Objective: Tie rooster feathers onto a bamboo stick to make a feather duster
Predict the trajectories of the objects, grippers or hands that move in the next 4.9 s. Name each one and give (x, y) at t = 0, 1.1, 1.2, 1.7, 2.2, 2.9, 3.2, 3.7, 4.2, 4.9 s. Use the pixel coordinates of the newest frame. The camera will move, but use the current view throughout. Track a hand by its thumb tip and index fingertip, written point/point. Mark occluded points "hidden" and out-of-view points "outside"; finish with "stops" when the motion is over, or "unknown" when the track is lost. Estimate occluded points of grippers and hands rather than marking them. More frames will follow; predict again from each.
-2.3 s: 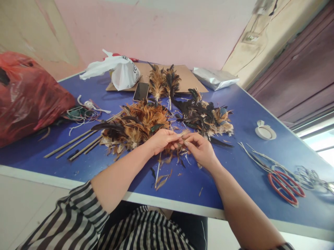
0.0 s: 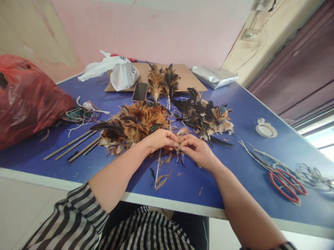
small bunch of brown feather scraps: (178, 144) (180, 142) (180, 142) (181, 142) (181, 141) (183, 138) (177, 136) (172, 142) (180, 147) (187, 162)
left hand: (180, 146)/(177, 143) (179, 142)/(182, 143) (178, 141)/(182, 143) (178, 140)/(180, 142) (178, 140)/(180, 142) (181, 135)/(180, 138) (180, 132)/(174, 130) (143, 122)/(141, 120) (168, 175)/(177, 153) (192, 177)/(187, 152)
right hand: (182, 148)/(181, 150) (181, 144)/(177, 141) (181, 145)/(178, 142) (183, 143)/(182, 143) (185, 141)/(182, 141) (190, 137)/(189, 138) (188, 139)/(184, 135) (174, 155)/(169, 154) (188, 136)/(181, 130) (202, 148)/(196, 145)

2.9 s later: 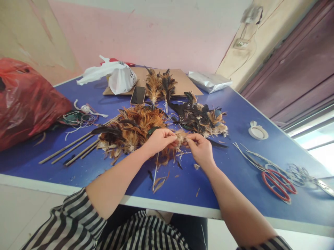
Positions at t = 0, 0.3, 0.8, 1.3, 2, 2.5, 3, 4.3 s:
small bunch of brown feather scraps: (180, 140) (175, 138) (170, 145) (177, 150) (185, 164) (179, 158) (168, 132) hidden
left hand: (178, 137)/(177, 140) (177, 135)/(172, 133) (142, 125)/(140, 123) (166, 177)/(175, 155) (189, 178)/(184, 154) (178, 155)/(178, 155) (168, 126)/(170, 124) unknown
right hand: (187, 139)/(186, 140) (185, 141)/(181, 137) (172, 157)/(167, 156) (185, 139)/(179, 133) (199, 150)/(193, 147) (194, 149)/(191, 146) (193, 146)/(191, 145) (196, 143)/(193, 141)

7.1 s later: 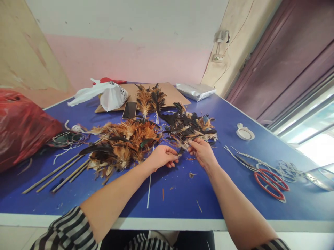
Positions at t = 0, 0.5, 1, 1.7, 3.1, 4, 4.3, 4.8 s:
bunch of black rooster feathers: (181, 150) (173, 137) (177, 138) (183, 143) (179, 139) (173, 133) (161, 121) (168, 125)
left hand: (179, 159)/(177, 155) (172, 150)/(172, 150) (179, 154)/(176, 155) (176, 159)/(175, 163) (178, 152)/(177, 154) (172, 150)/(170, 152) (159, 136)/(158, 137) (166, 142)/(165, 145)
right hand: (188, 140)/(190, 143) (188, 142)/(191, 145) (176, 148)/(181, 152) (180, 147)/(183, 150) (185, 143)/(189, 146) (197, 137)/(201, 140) (197, 138)/(198, 144) (190, 144)/(191, 148)

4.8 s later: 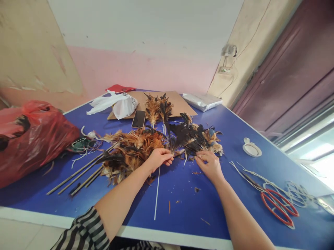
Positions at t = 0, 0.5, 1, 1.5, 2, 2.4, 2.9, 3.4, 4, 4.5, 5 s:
bunch of black rooster feathers: (176, 139) (184, 145) (175, 138) (174, 138) (174, 141) (180, 143) (177, 139) (184, 142) (189, 140) (193, 139) (194, 139)
bamboo stick: (83, 168) (83, 168) (83, 168) (83, 168) (83, 168) (83, 168) (83, 168) (83, 168) (83, 168) (90, 150) (5, 127)
left hand: (174, 156)/(173, 158) (180, 163)/(179, 166) (174, 154)/(172, 155) (175, 157)/(173, 159) (177, 160)/(177, 160) (179, 161)/(177, 163) (177, 159)/(176, 160) (183, 165)/(181, 170) (85, 160)/(86, 160) (74, 158)/(74, 157) (10, 126)/(1, 130)
right hand: (196, 158)/(197, 162) (199, 157)/(199, 153) (194, 141)/(192, 142) (194, 140)/(195, 142) (178, 156)/(178, 158) (180, 158)/(179, 159) (189, 158)/(189, 156) (177, 162)/(178, 166) (186, 154)/(189, 159) (187, 154)/(190, 160) (189, 153)/(191, 158)

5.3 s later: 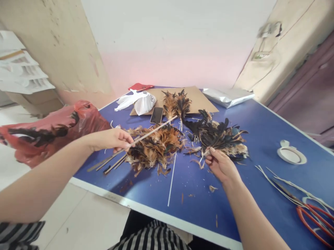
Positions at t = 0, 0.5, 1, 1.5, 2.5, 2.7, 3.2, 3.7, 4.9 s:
bamboo stick: (137, 141) (183, 182) (206, 201) (204, 200) (204, 199) (200, 198) stops
short white string: (110, 145) (110, 145) (110, 145) (110, 145) (110, 145) (110, 145) (108, 138) (102, 112) hidden
left hand: (131, 150)/(133, 148) (181, 189)/(183, 190) (155, 145)/(156, 146) (146, 127)/(146, 128) (149, 138)/(152, 139) unknown
right hand: (211, 149)/(210, 151) (216, 148)/(213, 149) (215, 148)/(211, 149) (214, 148)/(211, 148) (214, 148)/(211, 149) (211, 148)/(208, 149) (211, 149)/(209, 149) (209, 149)/(206, 151) (206, 151)/(203, 151)

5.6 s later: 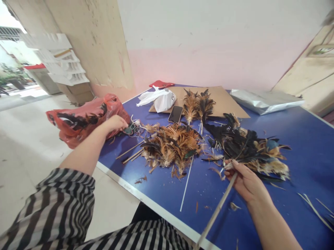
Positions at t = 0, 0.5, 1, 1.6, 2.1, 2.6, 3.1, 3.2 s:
bunch of black rooster feathers: (242, 147) (243, 147) (244, 147) (246, 149) (249, 151) (303, 174) (310, 161) (319, 164)
bamboo stick: (217, 210) (218, 213) (217, 214) (215, 216) (216, 215) (237, 227) outside outside
thin dark thread: hidden (132, 125) (131, 128) (130, 77) (170, 98) (219, 124) (276, 154) (256, 160)
left hand: (130, 126)/(128, 127) (131, 125)/(133, 123) (131, 132)/(131, 132) (129, 54)/(129, 55) unknown
right hand: (233, 162)/(227, 162) (235, 162)/(229, 162) (234, 162)/(229, 162) (235, 161)/(231, 161) (233, 162)/(229, 164) (294, 176)/(284, 174) (301, 170)/(296, 168) (310, 169)/(306, 167)

